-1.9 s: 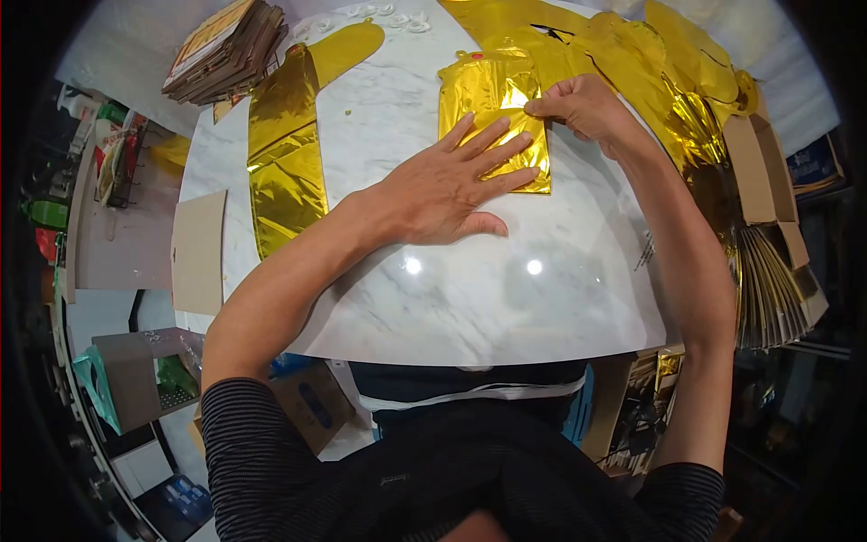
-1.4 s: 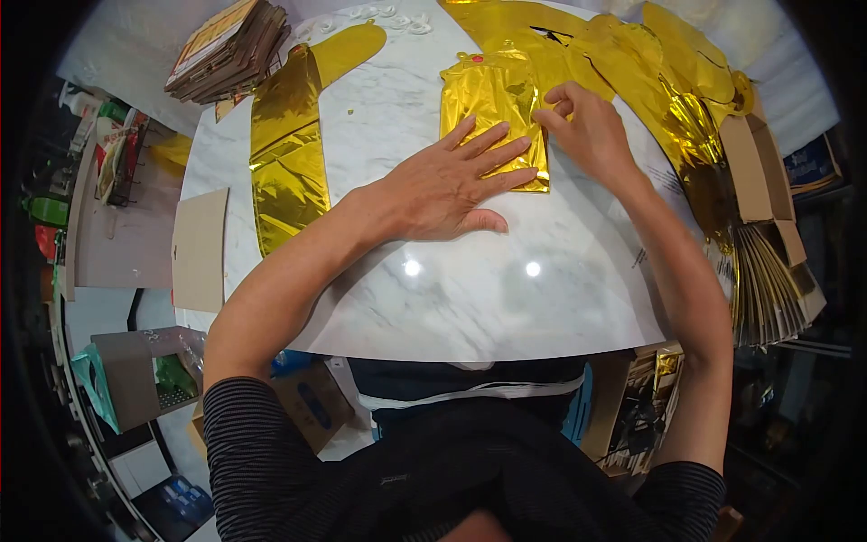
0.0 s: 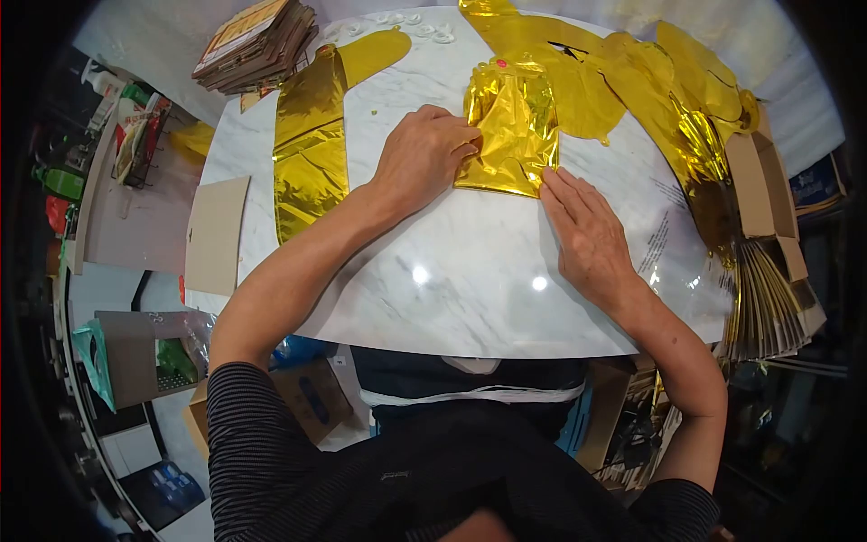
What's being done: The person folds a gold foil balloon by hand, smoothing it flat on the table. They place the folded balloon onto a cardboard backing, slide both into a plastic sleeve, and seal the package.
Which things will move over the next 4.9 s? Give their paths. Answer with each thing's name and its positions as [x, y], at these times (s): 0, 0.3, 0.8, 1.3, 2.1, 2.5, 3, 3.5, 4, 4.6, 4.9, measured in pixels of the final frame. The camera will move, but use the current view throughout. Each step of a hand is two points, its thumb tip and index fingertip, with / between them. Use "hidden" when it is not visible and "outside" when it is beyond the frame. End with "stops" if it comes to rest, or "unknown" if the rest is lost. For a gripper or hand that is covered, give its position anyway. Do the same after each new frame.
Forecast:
gold foil balloon with red sticker: [509, 130] [510, 129] [514, 129] [519, 126] [513, 127] [511, 126] [511, 127] [510, 128] [514, 129] [515, 100] [533, 105]
left hand: [468, 153]/[473, 141] [468, 150]/[474, 137] [474, 143]/[484, 108] [517, 184]/[537, 125] [520, 206]/[552, 149] [520, 206]/[551, 151] [520, 207]/[553, 152] [519, 209]/[554, 154] [517, 158]/[538, 111] [476, 72]/[460, 81] [409, 107]/[430, 89]
right hand: [571, 226]/[550, 188] [547, 231]/[542, 173] unknown

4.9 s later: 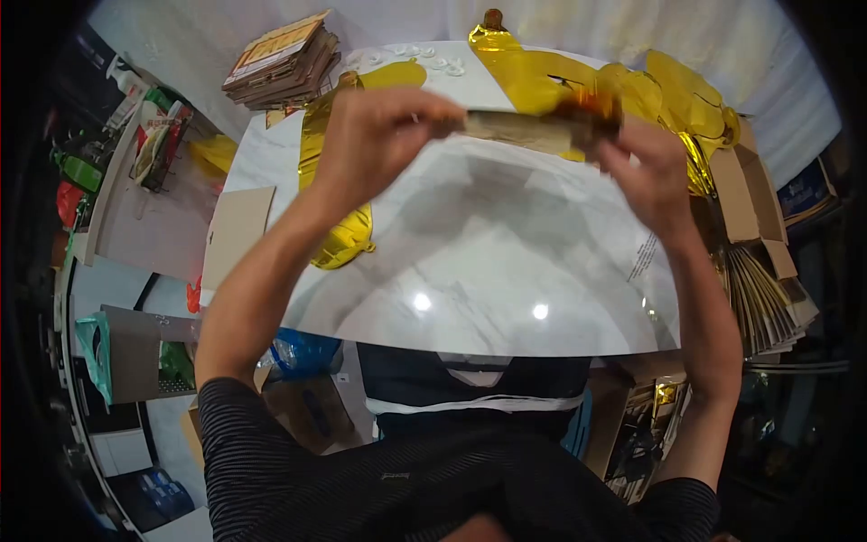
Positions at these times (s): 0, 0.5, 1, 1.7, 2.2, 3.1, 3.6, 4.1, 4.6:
gold foil balloon with red sticker: [531, 129] [494, 327] [495, 308] [494, 290] [496, 285] stops
left hand: [432, 129]/[450, 115] [436, 348]/[459, 339] [447, 348]/[451, 343] [454, 322]/[439, 327] [468, 340]/[456, 312] [445, 343]/[447, 315] [442, 324]/[438, 318] [445, 320]/[434, 325] [445, 317]/[433, 319]
right hand: [588, 149]/[585, 151] [553, 346]/[539, 348] [553, 341]/[552, 339] [543, 317]/[556, 321] [542, 316]/[562, 324] [542, 314]/[562, 329] [540, 313]/[557, 326] [541, 310]/[555, 315] [539, 304]/[557, 321]

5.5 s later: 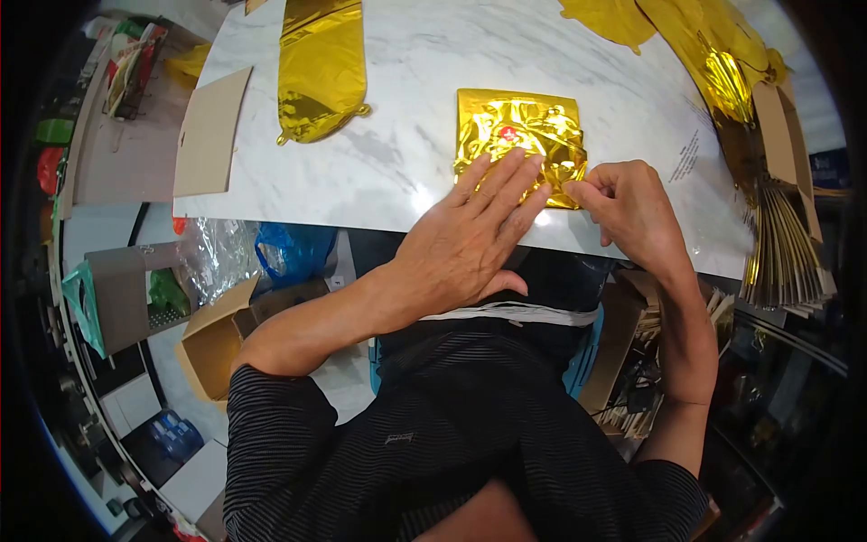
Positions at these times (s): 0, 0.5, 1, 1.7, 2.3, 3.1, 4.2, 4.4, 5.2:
gold foil balloon with red sticker: [520, 146] [523, 145] [526, 141] [522, 144] [525, 141] [523, 141] [597, 207] [607, 217] [617, 264]
left hand: [526, 294]/[549, 191] [519, 285]/[543, 187] [519, 285]/[554, 195] [514, 280]/[553, 197] [515, 282]/[554, 198] [521, 265]/[543, 185] [583, 161]/[587, 183] [587, 176]/[592, 199] [596, 234]/[597, 254]
right hand: [571, 184]/[592, 211] [582, 197]/[595, 215] [584, 183]/[591, 197] [621, 212]/[607, 180] [586, 241]/[579, 196] [566, 227]/[561, 193] [703, 180]/[643, 154] [663, 242]/[618, 206] [623, 276]/[613, 242]

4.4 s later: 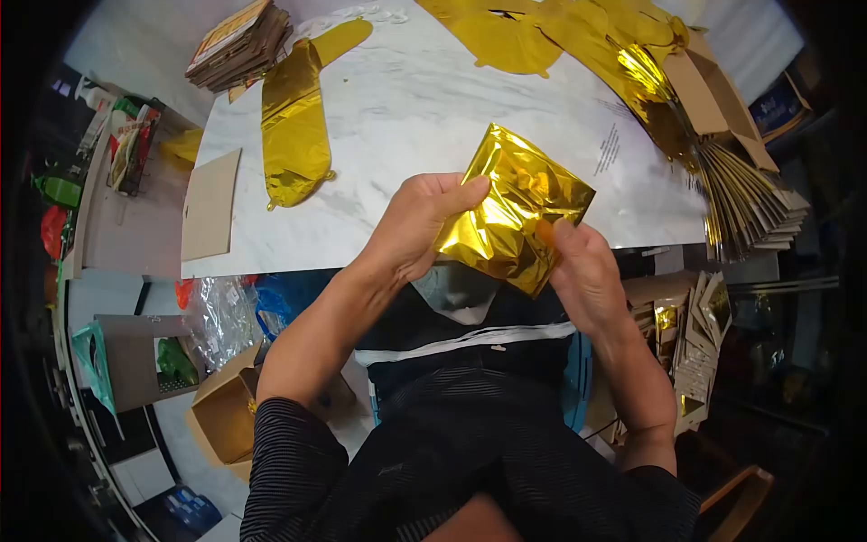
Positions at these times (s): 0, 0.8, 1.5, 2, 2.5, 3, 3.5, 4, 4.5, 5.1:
gold foil balloon with red sticker: [516, 209] [544, 248] [543, 259] [539, 254] [516, 262] [454, 222] [450, 215] [452, 222] [452, 223] [446, 225]
cardboard backing sheet: [210, 206] [210, 206] [210, 206] [210, 206] [210, 206] [210, 206] [220, 202] [208, 197] [180, 206] [202, 217]
left hand: [486, 180]/[502, 199] [514, 226]/[524, 244] [520, 236]/[514, 260] [498, 278]/[506, 242] [485, 271]/[485, 248] [214, 193]/[199, 191] [187, 209]/[184, 211] [164, 201]/[164, 205] [152, 211]/[160, 210] [229, 262]/[209, 248]
right hand: [568, 212]/[531, 200] [551, 255]/[539, 233] [542, 268]/[540, 244] [544, 260]/[537, 237] [521, 268]/[520, 246] [460, 228]/[462, 202] [460, 228]/[464, 198] [462, 233]/[463, 206] [464, 236]/[463, 209] [457, 237]/[458, 215]

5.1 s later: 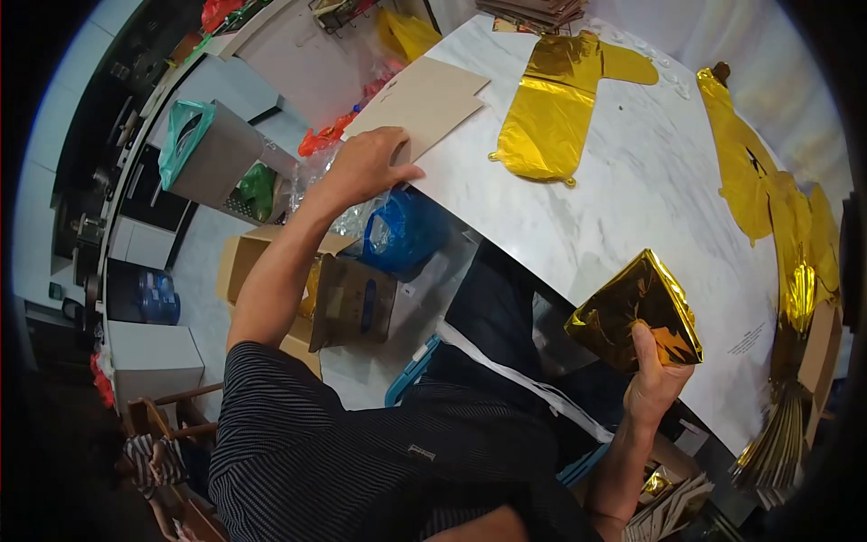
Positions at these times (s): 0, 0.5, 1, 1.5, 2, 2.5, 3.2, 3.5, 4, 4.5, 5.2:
gold foil balloon with red sticker: [638, 314] [637, 317] [636, 317] [634, 315] [634, 315] [632, 316] [630, 317] [645, 322] [736, 369] [716, 340] [723, 342]
cardboard backing sheet: [417, 108] [418, 105] [419, 112] [416, 113] [413, 114] [413, 117] [400, 181] [427, 191] [659, 244] stops
small white ribbon coil: hidden hidden hidden hidden hidden hidden hidden hidden hidden [687, 91] [689, 207]
left hand: [415, 169]/[402, 139] [395, 152]/[392, 154] [383, 133]/[391, 130] [368, 118]/[359, 118] [359, 131]/[346, 138] [360, 141]/[352, 139] [321, 149]/[324, 138] [332, 153]/[337, 143] [626, 175]/[618, 169] [686, 99]/[679, 89] [690, 199]/[685, 194]
right hand: [638, 330]/[653, 315] [637, 333]/[650, 315] [636, 334]/[650, 315] [634, 329]/[649, 313] [634, 330]/[648, 312] [633, 328]/[646, 310] [632, 330]/[644, 313] [650, 340]/[665, 320] [738, 385]/[756, 369] [715, 351]/[728, 339] [721, 354]/[736, 339]

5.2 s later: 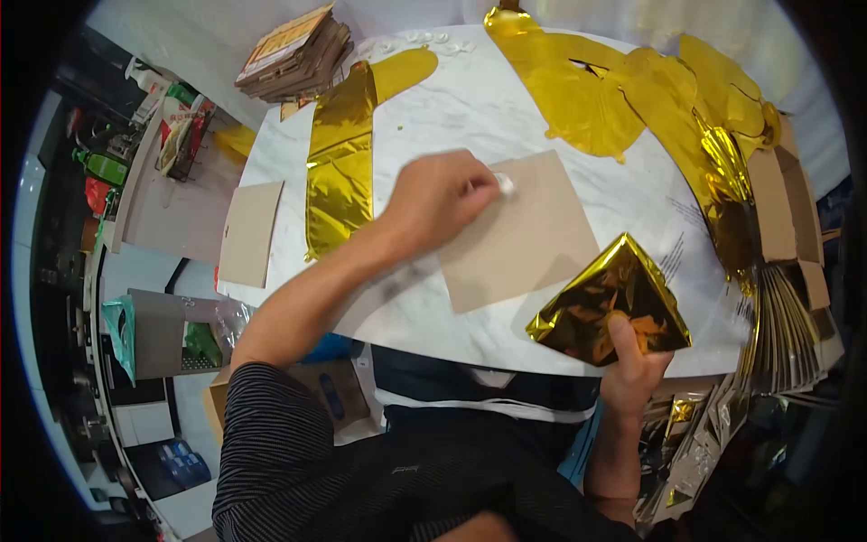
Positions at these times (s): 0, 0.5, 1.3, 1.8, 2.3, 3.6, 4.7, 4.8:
gold foil balloon with red sticker: [612, 306] [615, 295] [526, 256] [525, 255] [524, 250] [528, 254] [534, 281] [534, 283]
cardboard backing sheet: [519, 232] [519, 232] [523, 246] [519, 240] [519, 239] [519, 238] [536, 259] [536, 262]
small white ribbon coil: [504, 184] [507, 223] hidden hidden hidden hidden hidden hidden
left hand: [488, 184]/[483, 180] [469, 180]/[448, 162] [474, 216]/[450, 221] [481, 211]/[451, 212] [472, 204]/[449, 215] [503, 240]/[499, 230] [508, 267]/[504, 244] [508, 271]/[505, 247]
right hand: [614, 322]/[632, 291] [618, 305]/[629, 283] [529, 255]/[540, 246] [528, 254]/[539, 248] [531, 252]/[541, 248] [534, 259]/[540, 255] [563, 301]/[572, 277] [584, 306]/[611, 278]

